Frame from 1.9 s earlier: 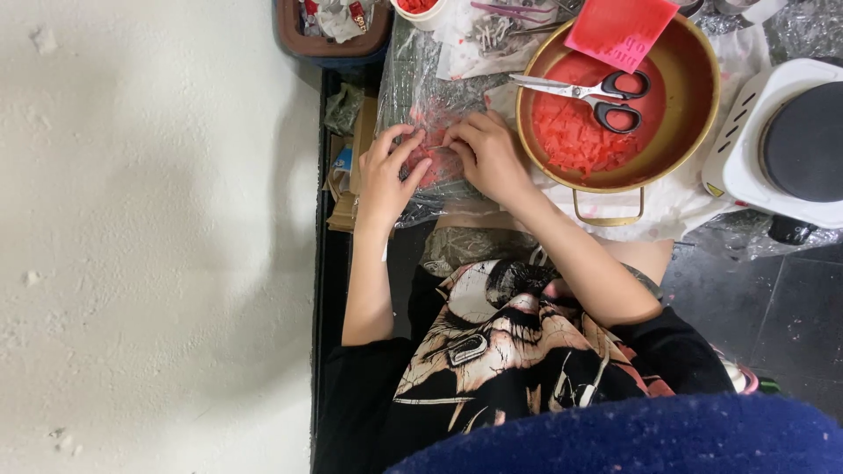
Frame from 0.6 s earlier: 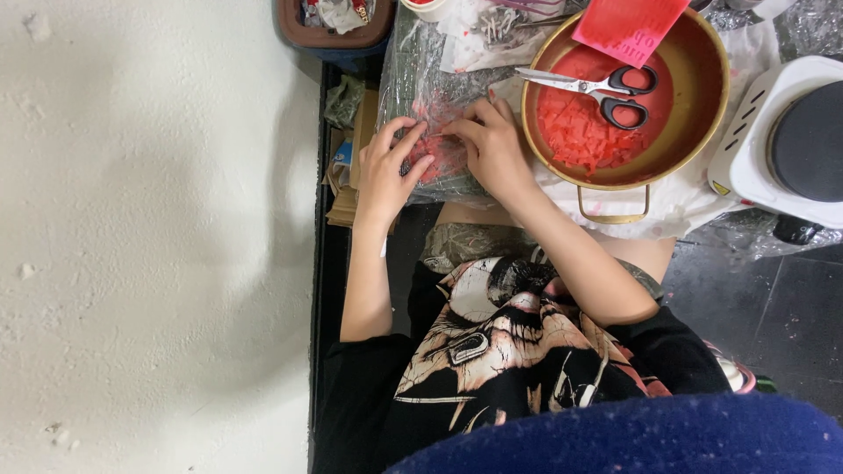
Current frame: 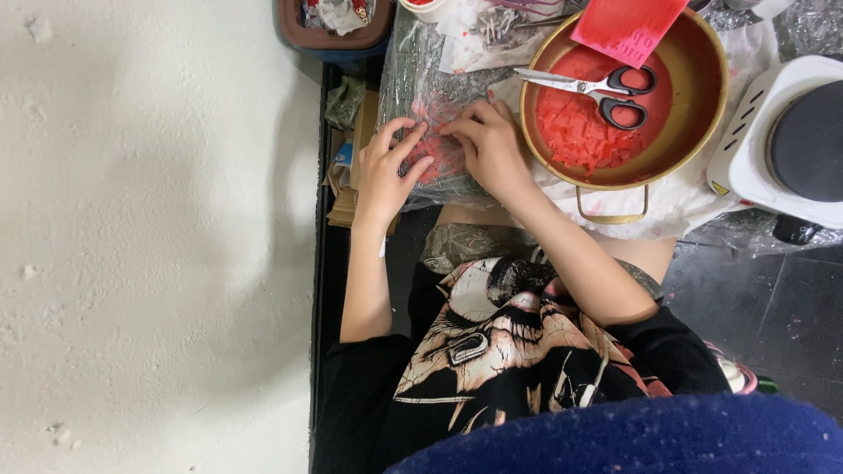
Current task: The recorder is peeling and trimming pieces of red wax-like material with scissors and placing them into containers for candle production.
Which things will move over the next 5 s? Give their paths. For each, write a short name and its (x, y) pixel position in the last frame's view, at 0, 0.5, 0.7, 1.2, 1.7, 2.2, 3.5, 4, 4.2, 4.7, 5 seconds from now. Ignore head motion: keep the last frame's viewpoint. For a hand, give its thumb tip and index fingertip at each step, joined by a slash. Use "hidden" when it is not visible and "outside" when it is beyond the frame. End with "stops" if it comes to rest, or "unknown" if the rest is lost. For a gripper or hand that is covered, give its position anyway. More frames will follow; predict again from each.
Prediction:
thin metal pick: (439, 134) (440, 145) (438, 135) (440, 138) (441, 130) (443, 133) (620, 136) (461, 185) (455, 177) (450, 171) (450, 170)
left hand: (433, 160)/(424, 126) (432, 161)/(425, 127) (425, 158)/(418, 134) (421, 150)/(417, 144) (420, 156)/(416, 147) (432, 155)/(427, 144) (538, 131)/(548, 111) (426, 186)/(417, 168) (431, 187)/(417, 165) stops
right hand: (462, 137)/(447, 131) (462, 146)/(447, 142) (458, 136)/(447, 132) (459, 140)/(447, 134) (463, 132)/(452, 126) (449, 147)/(449, 128) (629, 147)/(654, 110) (478, 202)/(467, 187) (480, 192)/(466, 180) (471, 176)/(460, 169) (472, 175)/(461, 168)

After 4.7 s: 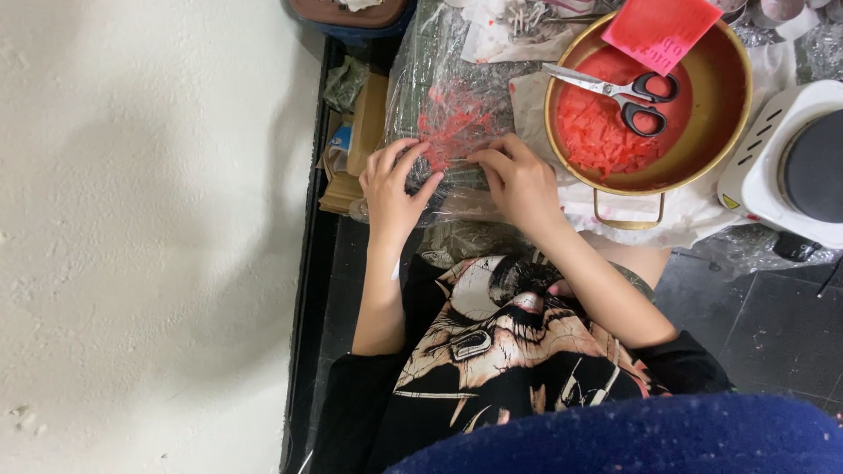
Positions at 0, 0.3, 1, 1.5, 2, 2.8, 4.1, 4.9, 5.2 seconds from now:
thin metal pick: (465, 161) (465, 159) (465, 162) (457, 165) (458, 166) (454, 163) (457, 157) (450, 165) (432, 177)
left hand: (443, 177)/(426, 147) (444, 178)/(427, 148) (412, 170)/(381, 147) (420, 172)/(409, 166) (420, 163)/(410, 160) (435, 165)/(431, 155) (426, 167)/(423, 154) (420, 169)/(414, 159) (420, 172)/(415, 162)
right hand: (486, 167)/(476, 159) (487, 166)/(477, 157) (484, 160)/(474, 156) (475, 169)/(469, 165) (475, 172)/(471, 165) (446, 168)/(454, 163) (448, 158)/(448, 158) (450, 167)/(443, 157) (445, 176)/(444, 168)

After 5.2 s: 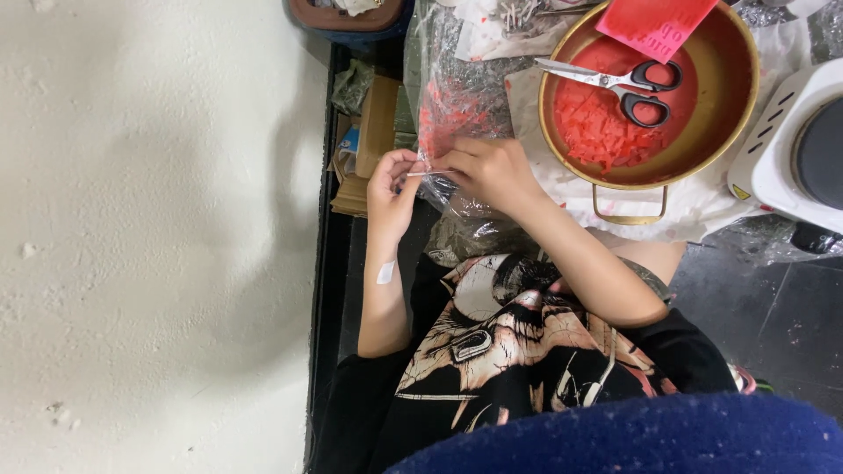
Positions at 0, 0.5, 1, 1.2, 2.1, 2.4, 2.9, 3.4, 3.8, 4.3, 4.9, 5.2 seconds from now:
thin metal pick: (429, 172) (426, 169) (424, 172) (425, 169) (434, 161) (442, 148) (472, 135) (657, 105) (651, 117) (617, 123) (456, 134) (451, 125)
left hand: (420, 167)/(415, 158) (417, 170)/(415, 159) (416, 170)/(414, 159) (414, 168)/(412, 159) (412, 165)/(406, 158) (412, 166)/(406, 159) (412, 168)/(398, 152) (461, 141)/(458, 133) (574, 151)/(583, 137) (572, 151)/(576, 136) (421, 161)/(416, 151) (424, 166)/(414, 148)
right hand: (443, 172)/(441, 163) (444, 174)/(439, 164) (443, 175)/(440, 166) (450, 174)/(440, 163) (454, 169)/(440, 153) (460, 160)/(452, 149) (476, 147)/(481, 140) (630, 126)/(645, 117) (642, 124)/(649, 121) (608, 131)/(620, 121) (450, 170)/(474, 165) (434, 159)/(463, 153)

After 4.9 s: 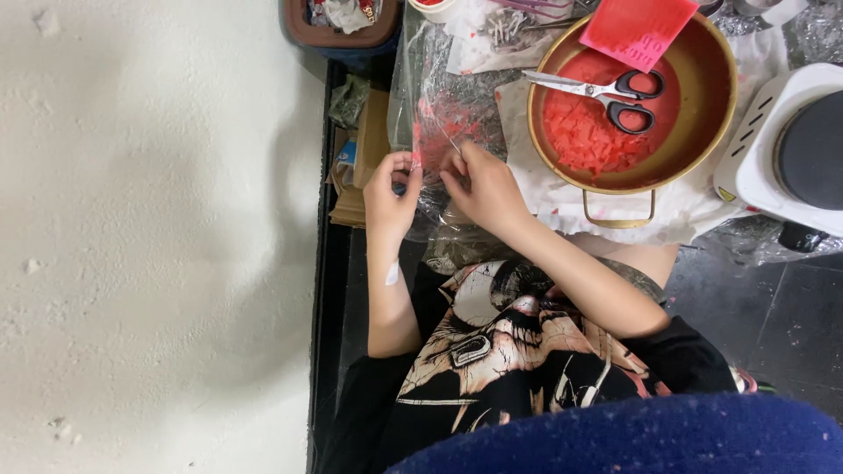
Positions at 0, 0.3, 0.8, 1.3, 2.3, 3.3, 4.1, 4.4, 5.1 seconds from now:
thin metal pick: (449, 140) (445, 132) (455, 124) (455, 124) (454, 113) (456, 129) (455, 128) (473, 128) (648, 81)
left hand: (417, 167)/(412, 157) (420, 172)/(410, 154) (421, 169)/(414, 152) (418, 161)/(392, 143) (418, 165)/(401, 148) (421, 164)/(400, 147) (416, 166)/(396, 150) (410, 166)/(399, 149) (422, 169)/(417, 163)
right hand: (444, 175)/(467, 170) (429, 164)/(457, 158) (430, 151)/(460, 148) (426, 152)/(459, 154) (430, 149)/(458, 145) (433, 155)/(459, 153) (435, 158)/(459, 155) (448, 153)/(477, 154) (622, 128)/(651, 140)

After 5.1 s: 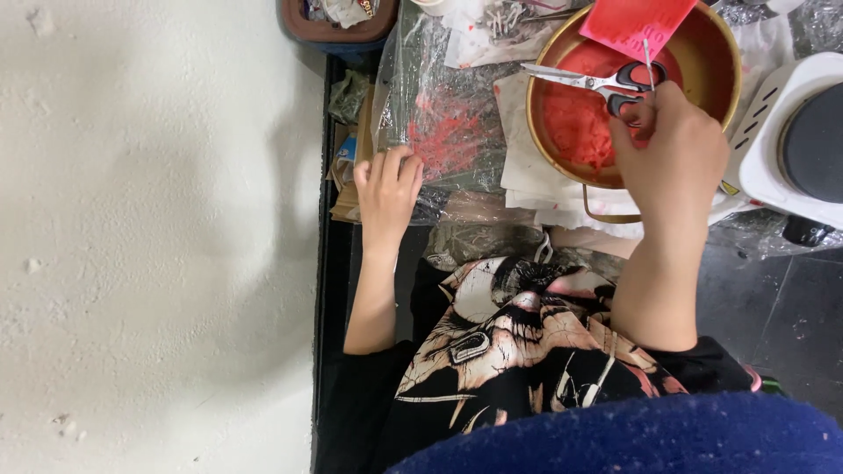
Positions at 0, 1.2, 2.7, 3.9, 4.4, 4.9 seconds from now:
thin metal pick: (649, 72) (618, 72) hidden (427, 164) (423, 162) (433, 158)
left hand: (422, 166)/(417, 160) (521, 143)/(534, 108) (407, 161)/(399, 156) (413, 164)/(411, 160) (415, 162)/(411, 158) (409, 167)/(402, 164)
right hand: (624, 122)/(652, 133) (625, 108)/(636, 92) (448, 187)/(437, 171) (440, 179)/(438, 170) (436, 173)/(438, 166) (436, 172)/(446, 147)

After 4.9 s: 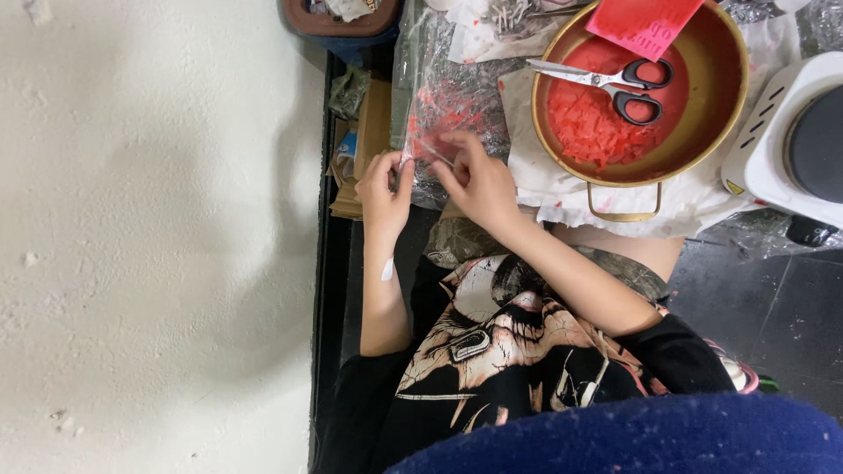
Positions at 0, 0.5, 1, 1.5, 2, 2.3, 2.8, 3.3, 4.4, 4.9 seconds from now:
thin metal pick: (436, 153) (413, 158) (423, 149) (419, 158) (415, 156) (418, 141) (508, 129) (618, 114) (623, 115) (613, 116)
left hand: (411, 161)/(405, 159) (412, 162)/(410, 156) (414, 164)/(411, 157) (413, 163)/(413, 160) (415, 168)/(413, 160) (414, 167)/(412, 157) (416, 167)/(398, 133) (428, 162)/(424, 153) (572, 139)/(580, 114) (434, 178)/(426, 168)
right hand: (439, 167)/(449, 142) (428, 163)/(423, 150) (423, 152)/(426, 145) (426, 161)/(427, 152) (422, 157)/(430, 148) (423, 146)/(428, 137) (577, 117)/(590, 109) (612, 116)/(617, 109) (616, 121)/(619, 114) (607, 123)/(612, 116)

